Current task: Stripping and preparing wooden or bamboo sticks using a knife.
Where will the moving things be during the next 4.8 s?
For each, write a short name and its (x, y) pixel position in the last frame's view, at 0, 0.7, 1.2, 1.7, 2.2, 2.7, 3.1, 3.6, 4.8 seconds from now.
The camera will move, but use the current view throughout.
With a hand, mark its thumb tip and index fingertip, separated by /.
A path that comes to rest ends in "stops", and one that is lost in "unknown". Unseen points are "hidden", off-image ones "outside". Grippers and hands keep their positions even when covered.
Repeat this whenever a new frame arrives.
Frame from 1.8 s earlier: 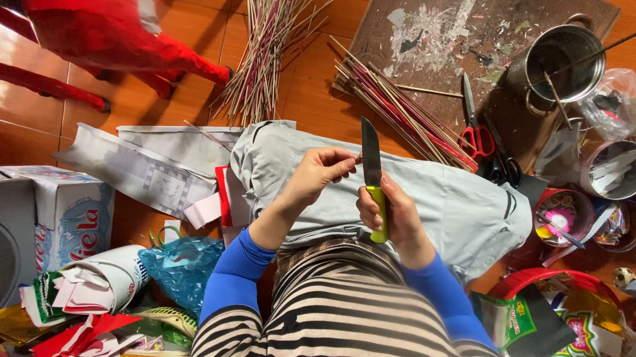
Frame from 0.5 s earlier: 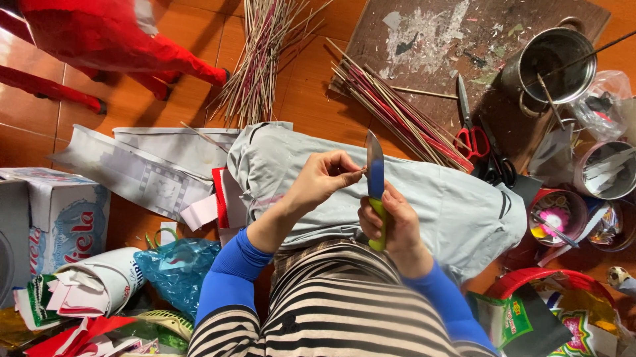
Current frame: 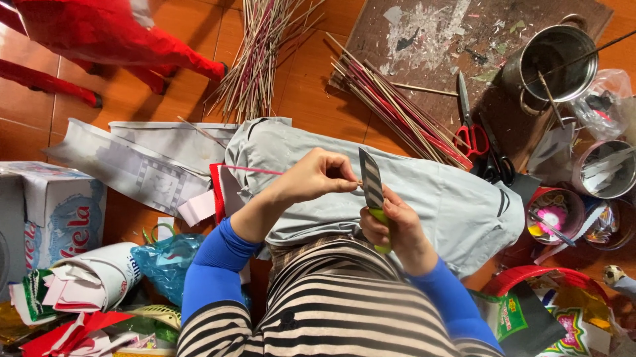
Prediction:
knife with green handle: (375, 201) (373, 201) (375, 201) (378, 200) (392, 202) (384, 203) (387, 202) (390, 199) (409, 195)
red-dyed bamboo stick: (286, 175) (286, 169) (299, 179) (300, 178) (313, 183) (326, 189) (345, 193) (368, 191) (478, 184)
left hand: (355, 186)/(352, 184) (356, 186)/(353, 184) (353, 191)/(351, 190) (355, 191)/(359, 193) (354, 189)/(362, 191) (358, 196)/(361, 199) (360, 195)/(365, 202) (370, 197)/(376, 195) (381, 191)/(385, 199)
right hand: (390, 202)/(363, 186) (387, 199)/(368, 188) (388, 200)/(375, 193) (390, 204)/(361, 180) (407, 205)/(370, 181) (398, 206)/(365, 184) (404, 204)/(369, 178) (408, 202)/(378, 172) (427, 193)/(394, 175)

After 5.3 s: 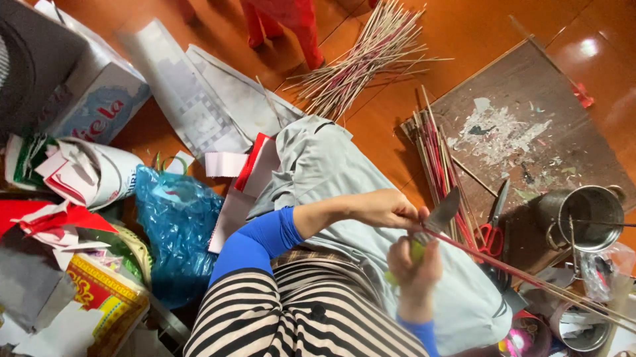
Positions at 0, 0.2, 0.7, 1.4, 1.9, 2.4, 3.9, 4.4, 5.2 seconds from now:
knife with green handle: (422, 236) (423, 235) (421, 234) (399, 197) (416, 208) (412, 205) (419, 180) (423, 181) (441, 196)
red-dyed bamboo stick: (522, 275) (520, 268) (513, 263) (426, 183) hidden hidden hidden hidden hidden
red-dyed bamboo stick: hidden hidden hidden hidden hidden hidden (411, 150) (412, 152) (427, 165)
left hand: (416, 229)/(413, 232) (417, 229)/(409, 231) (416, 225)/(415, 223) (405, 190)/(410, 182) (366, 101)/(369, 93) (344, 115)/(340, 108) (407, 120)/(411, 115) (416, 154)/(428, 147) (430, 166)/(442, 161)
right hand: (439, 240)/(421, 210) (440, 239)/(420, 211) (438, 237)/(419, 209) (401, 192)/(395, 190) (420, 201)/(415, 197) (403, 200)/(411, 190) (412, 172)/(416, 171) (424, 190)/(446, 155) (455, 201)/(448, 167)

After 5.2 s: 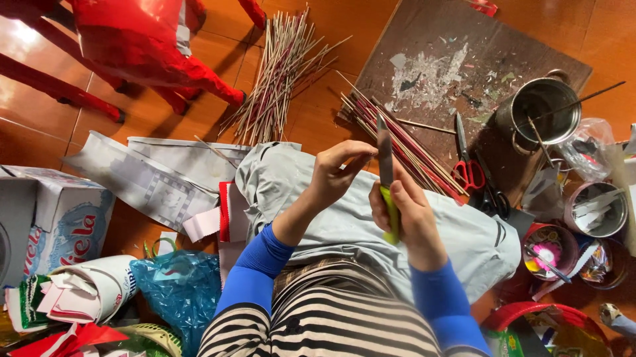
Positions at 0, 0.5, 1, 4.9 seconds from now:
knife with green handle: (387, 181) (377, 182) (378, 182) (403, 239)
red-dyed bamboo stick: (364, 159) (359, 158) (360, 159) (334, 243)
left hand: (368, 158)/(373, 149) (360, 157)/(363, 150) (361, 160)/(363, 155) (382, 255)/(392, 249)
right hand: (398, 181)/(381, 152) (382, 182)/(369, 154) (384, 180)/(372, 163) (425, 263)/(394, 252)

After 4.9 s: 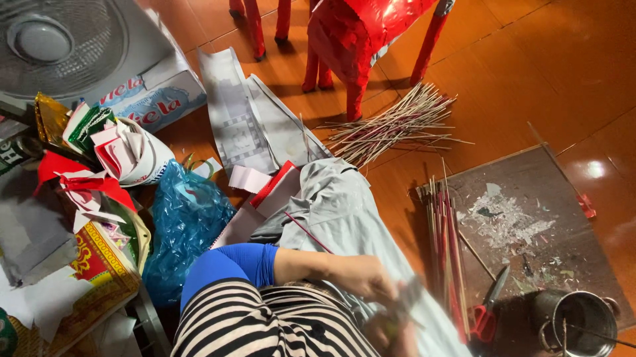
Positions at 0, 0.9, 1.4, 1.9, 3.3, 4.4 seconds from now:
knife with green handle: (402, 307) (412, 305) (410, 294) (411, 293) (396, 253) (391, 258)
red-dyed bamboo stick: (348, 266) (378, 269) (390, 272) (404, 279) (395, 238) (382, 187)
left hand: (384, 307)/(391, 309) (397, 288)/(401, 292) (393, 280)/(397, 282) (396, 281)/(400, 280) (398, 252)/(412, 233) (388, 185)/(385, 189)
right hand: (409, 340)/(387, 312) (428, 308)/(412, 280) (425, 297)/(403, 284) (425, 287)/(409, 262) (401, 252)/(399, 232) (384, 258)/(379, 248)

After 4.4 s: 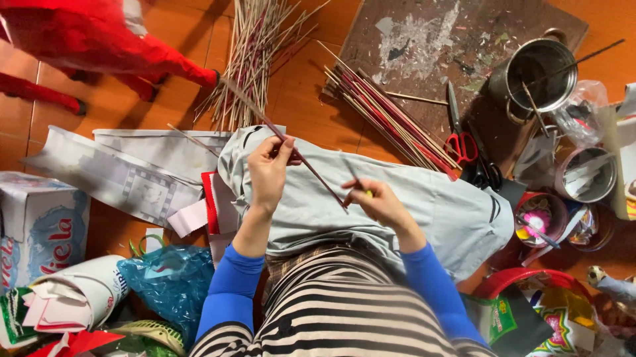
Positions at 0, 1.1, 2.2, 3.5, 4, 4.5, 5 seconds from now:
knife with green handle: (360, 184) (368, 180) (379, 150) (371, 156) (383, 155) (359, 163) (358, 165)
red-dyed bamboo stick: (288, 145) (241, 94) hidden hidden hidden hidden hidden
red-dyed bamboo stick: hidden hidden (335, 126) (354, 153) (326, 128) (334, 145) (337, 145)
left hand: (289, 140)/(294, 143) (252, 109)/(242, 103) (292, 112)/(289, 98) (311, 106)/(307, 84) (325, 121)/(326, 109) (339, 141)/(343, 132) (339, 143)/(343, 136)
right hand: (353, 190)/(344, 185) (363, 193)/(359, 187) (372, 144)/(373, 141) (359, 168)/(354, 162) (376, 156)/(371, 134) (364, 162)/(351, 140) (361, 164)/(349, 140)

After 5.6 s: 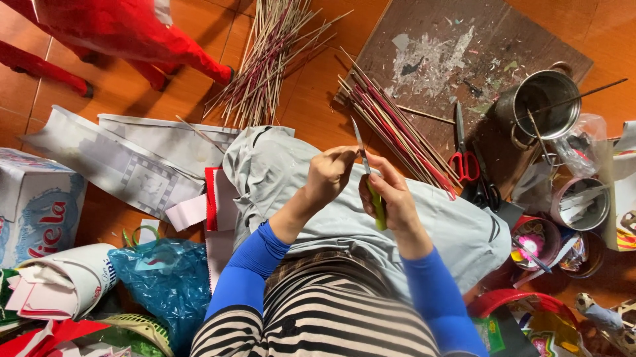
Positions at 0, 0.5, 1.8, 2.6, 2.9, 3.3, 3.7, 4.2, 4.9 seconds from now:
knife with green handle: (369, 175) (372, 171) (347, 165) (370, 175) (381, 185) (384, 200) (389, 201) (390, 206) (376, 189)
red-dyed bamboo stick: (350, 155) (354, 155) (330, 148) (365, 153) (401, 170) (438, 180) (458, 172) (485, 183) (384, 154)
left hand: (353, 156)/(359, 147) (357, 158)/(360, 151) (340, 142)/(346, 144) (360, 154)/(362, 156) (360, 168)/(362, 171) (362, 180)/(369, 180) (364, 186)/(368, 190) (370, 185)/(375, 192) (374, 176)/(378, 163)
right hand: (373, 176)/(362, 156) (378, 169)/(373, 160) (346, 154)/(340, 139) (378, 169)/(360, 156) (391, 186)/(371, 171) (394, 199)/(372, 185) (398, 197)/(379, 179) (401, 197)/(383, 192) (380, 185)/(371, 178)

